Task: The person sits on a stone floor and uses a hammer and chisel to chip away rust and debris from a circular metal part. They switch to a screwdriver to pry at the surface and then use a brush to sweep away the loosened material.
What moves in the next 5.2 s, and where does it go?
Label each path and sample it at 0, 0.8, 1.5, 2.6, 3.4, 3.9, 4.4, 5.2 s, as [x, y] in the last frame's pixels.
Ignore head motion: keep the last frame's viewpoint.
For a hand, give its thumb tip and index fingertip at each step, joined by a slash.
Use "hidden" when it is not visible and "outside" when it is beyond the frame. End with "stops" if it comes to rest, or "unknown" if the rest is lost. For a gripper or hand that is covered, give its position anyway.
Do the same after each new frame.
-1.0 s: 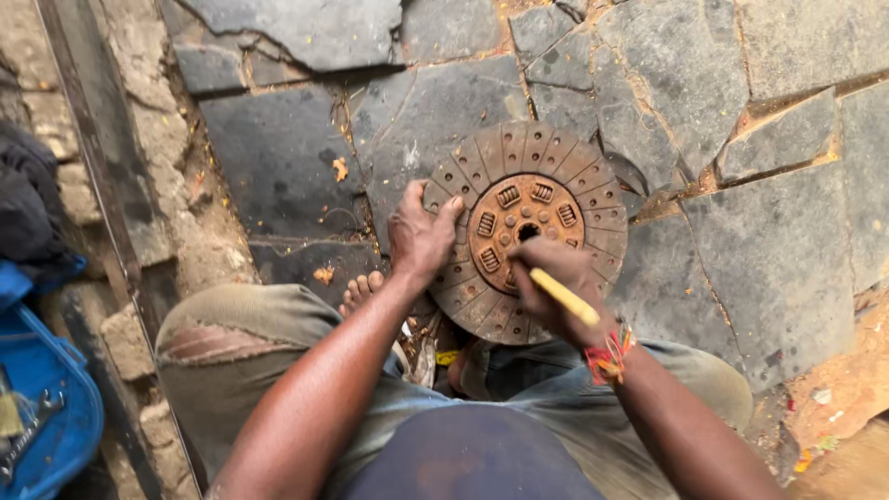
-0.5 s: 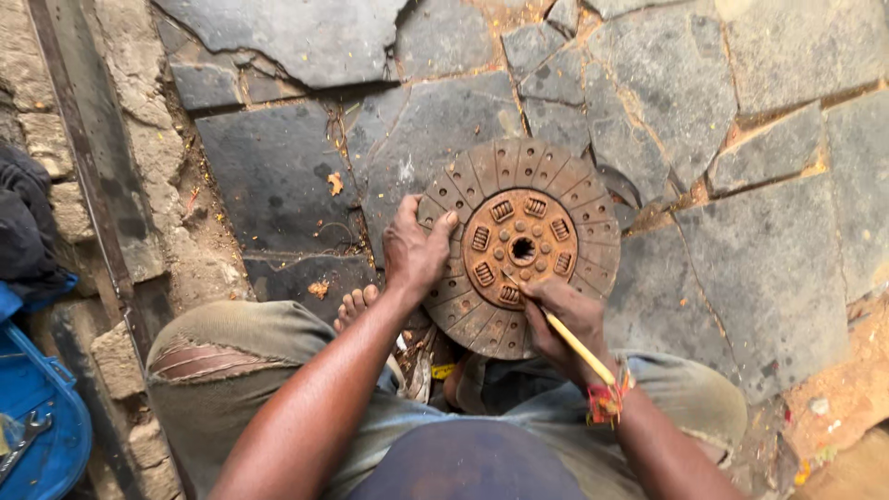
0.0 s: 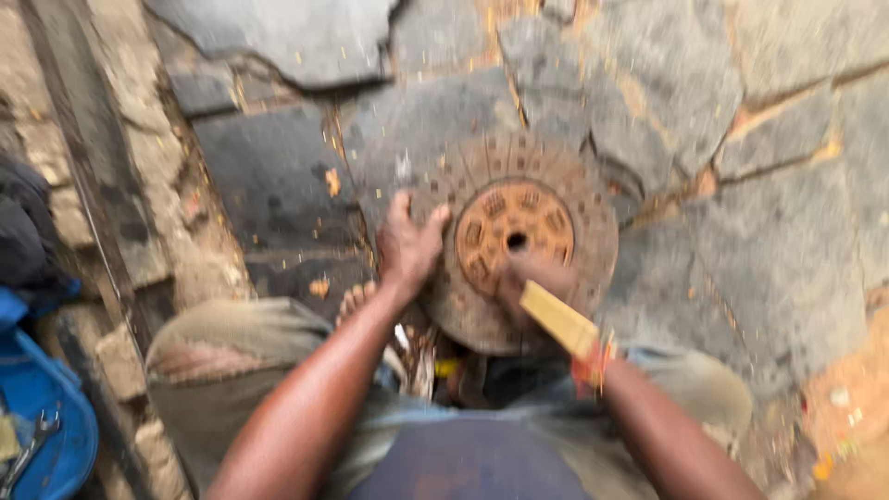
rusty round clutch disc: [517, 243] [515, 254] [509, 240] [504, 248] [507, 245] [506, 244] [501, 238] [492, 241]
yellow-handled scraping tool: [550, 311] [571, 288] [635, 257] [607, 304] [617, 297] [586, 305] [619, 268] [620, 223]
left hand: [444, 212]/[422, 199] [443, 212]/[421, 200] [438, 208]/[413, 192] [435, 212]/[416, 201] [437, 211]/[411, 197] [436, 209]/[411, 198] [432, 209]/[411, 201] [425, 207]/[402, 194]
right hand: [516, 252]/[514, 251] [520, 274]/[513, 267] [573, 249]/[569, 241] [549, 281]/[547, 274] [558, 267]/[557, 269] [554, 257]/[554, 254] [564, 251]/[563, 246] [561, 231]/[553, 230]

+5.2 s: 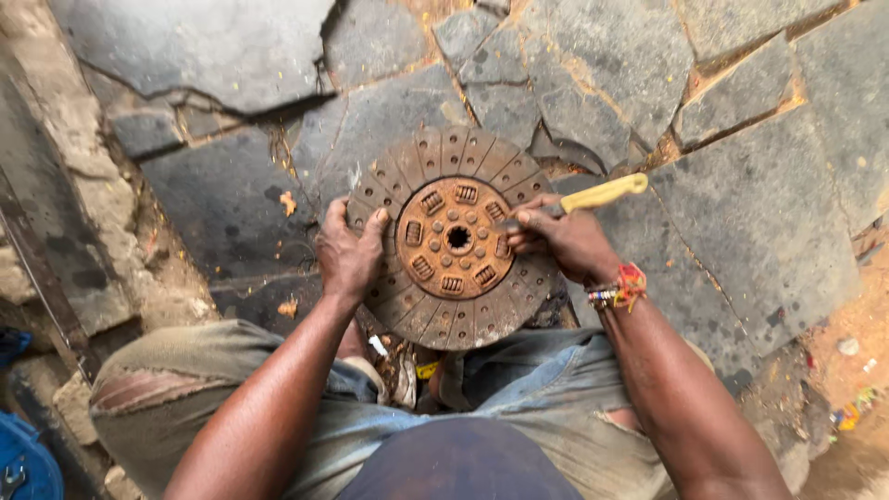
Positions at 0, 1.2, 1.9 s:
yellow-handled scraping tool: [583, 200] [549, 278] [522, 311]
right hand: [524, 217]/[518, 217] [499, 243]/[502, 244] [466, 288]/[471, 288]

